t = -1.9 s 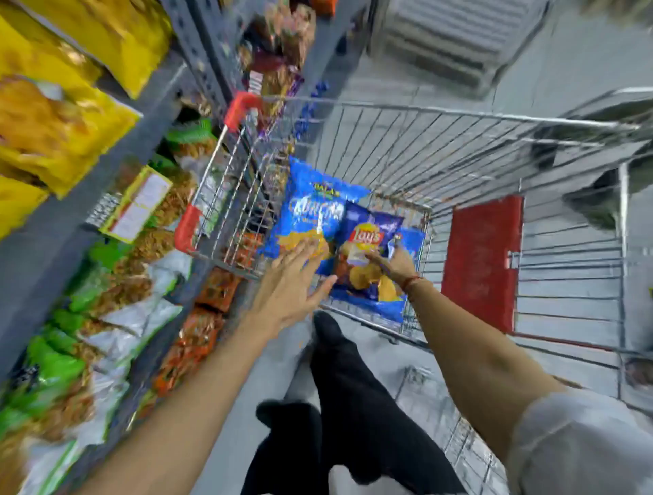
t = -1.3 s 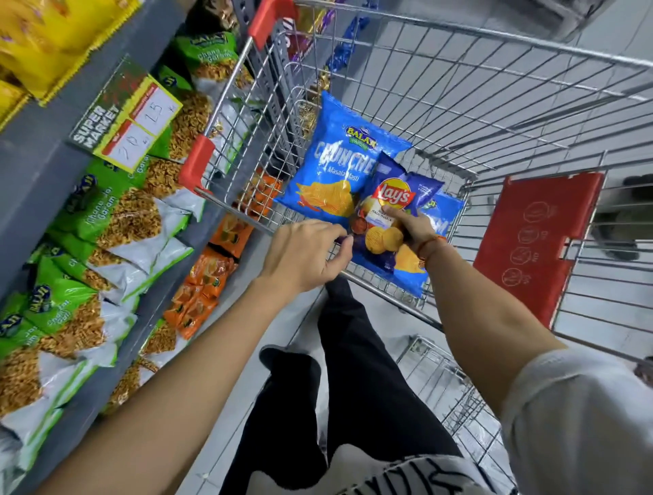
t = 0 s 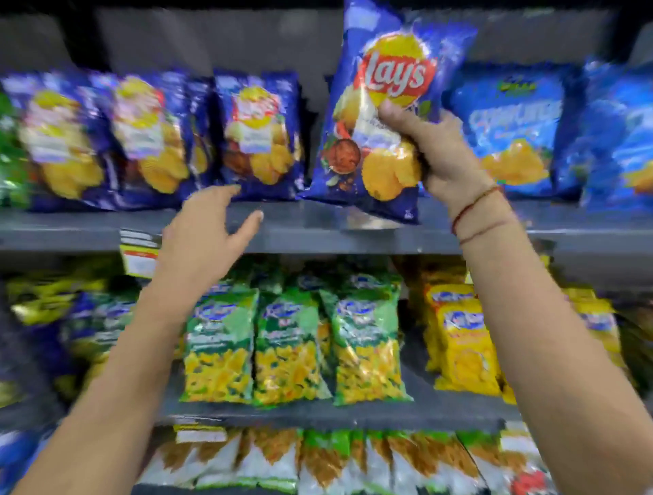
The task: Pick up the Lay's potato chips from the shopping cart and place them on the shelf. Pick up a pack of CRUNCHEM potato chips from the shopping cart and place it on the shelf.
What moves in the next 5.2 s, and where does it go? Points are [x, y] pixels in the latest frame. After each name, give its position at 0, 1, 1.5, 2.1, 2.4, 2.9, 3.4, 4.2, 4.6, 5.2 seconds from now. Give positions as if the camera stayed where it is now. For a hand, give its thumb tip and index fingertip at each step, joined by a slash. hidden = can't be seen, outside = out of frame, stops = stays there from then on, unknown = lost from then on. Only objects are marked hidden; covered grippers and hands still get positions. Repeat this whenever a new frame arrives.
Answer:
dark blue Lay's chips bag: [386, 114] [264, 155] hidden hidden hidden hidden hidden hidden hidden [250, 168]
blue Balaji Crunchem chips bag: outside outside outside outside outside outside outside outside [640, 104] [521, 147]
left hand: [261, 214]/[235, 191] [265, 242]/[254, 224] [526, 366]/[521, 358] outside outside outside outside outside [642, 120]/[599, 112] [524, 149]/[478, 151]
right hand: [369, 116]/[376, 102] [284, 149]/[315, 140] [588, 349]/[609, 346] outside outside outside outside outside outside [572, 112]/[579, 131]

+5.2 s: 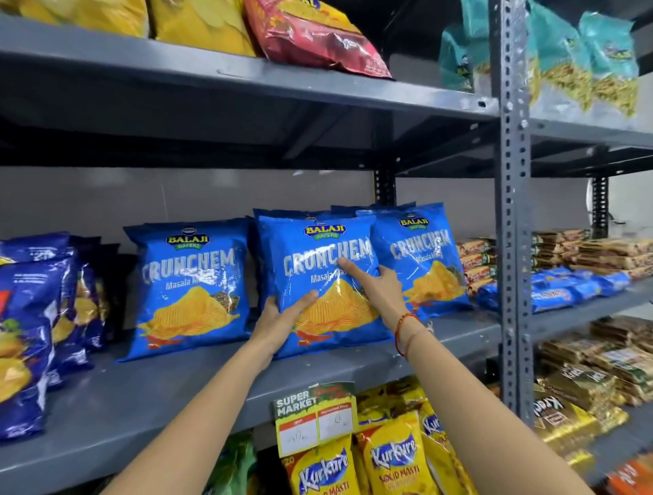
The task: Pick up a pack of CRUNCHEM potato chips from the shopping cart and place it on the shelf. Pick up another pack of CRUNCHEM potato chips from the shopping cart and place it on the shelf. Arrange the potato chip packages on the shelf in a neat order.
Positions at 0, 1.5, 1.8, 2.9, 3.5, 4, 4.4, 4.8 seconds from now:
blue Balaji Crunchem chips bag: [324, 281] hidden hidden [338, 281] stops
blue Balaji Crunchem chips bag: hidden outside outside [581, 468] [234, 263] [187, 301] [189, 304] [190, 310]
left hand: [315, 290]/[289, 289] outside outside [538, 475]/[530, 471] [205, 274]/[201, 270] [158, 302]/[162, 310] [159, 307]/[134, 309] outside
right hand: [342, 257]/[362, 265] outside outside [636, 484]/outside [269, 245]/[280, 265] [212, 276]/[226, 294] [216, 288]/[250, 281] [41, 355]/[95, 312]

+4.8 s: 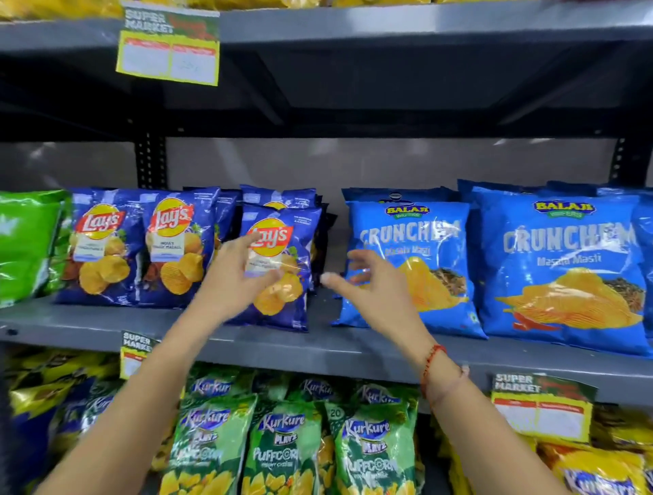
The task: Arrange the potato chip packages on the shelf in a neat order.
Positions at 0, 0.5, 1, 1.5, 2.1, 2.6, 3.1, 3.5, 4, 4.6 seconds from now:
dark blue Lay's chips bag: [274, 267] [263, 264] [262, 253] [256, 257] stops
blue Balaji Crunchem chips bag: [561, 267] [561, 267] [561, 267] [561, 267] [561, 267] [561, 267] [561, 267] [561, 267] [558, 272] [553, 255]
blue Balaji Crunchem chips bag: [410, 265] [410, 265] [410, 265] [410, 265] [405, 266] [397, 250] [405, 254] stops
left hand: [283, 272]/[264, 234] [251, 320]/[246, 289] [234, 313]/[215, 280] [295, 249]/[284, 231] [389, 223]/[363, 247] [371, 227]/[371, 234] [376, 228]/[379, 243] [387, 215]/[357, 200] [551, 255]/[480, 256] [570, 277]/[514, 254]
right hand: [323, 275]/[345, 252] [271, 317]/[295, 279] [270, 306]/[288, 282] [348, 253]/[374, 231] [434, 213]/[422, 232] [424, 226]/[422, 233] [436, 227]/[439, 247] [484, 237]/[514, 216] [612, 250]/[595, 264] [599, 258]/[597, 255]

